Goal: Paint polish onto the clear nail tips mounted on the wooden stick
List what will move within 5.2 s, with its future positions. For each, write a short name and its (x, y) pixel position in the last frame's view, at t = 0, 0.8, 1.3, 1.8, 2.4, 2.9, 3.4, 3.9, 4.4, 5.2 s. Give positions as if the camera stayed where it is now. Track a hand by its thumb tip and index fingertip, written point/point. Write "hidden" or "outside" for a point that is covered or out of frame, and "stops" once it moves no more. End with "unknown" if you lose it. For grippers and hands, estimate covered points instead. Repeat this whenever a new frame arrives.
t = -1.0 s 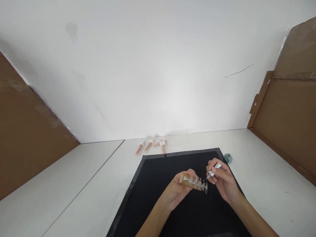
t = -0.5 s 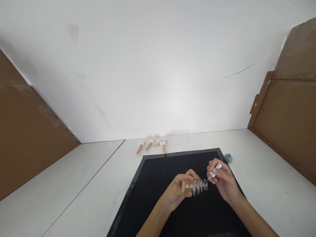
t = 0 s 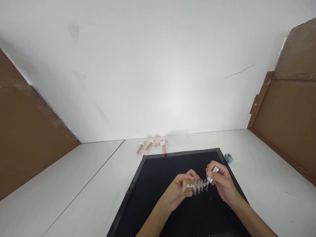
right hand: (205, 173)/(211, 178) (204, 171)/(209, 177) (205, 167)/(211, 174) (205, 169)/(210, 176) (204, 170)/(209, 177) (206, 166)/(211, 173) (202, 172)/(207, 179) (206, 166)/(209, 172) (204, 171)/(209, 177) (205, 168)/(210, 175)

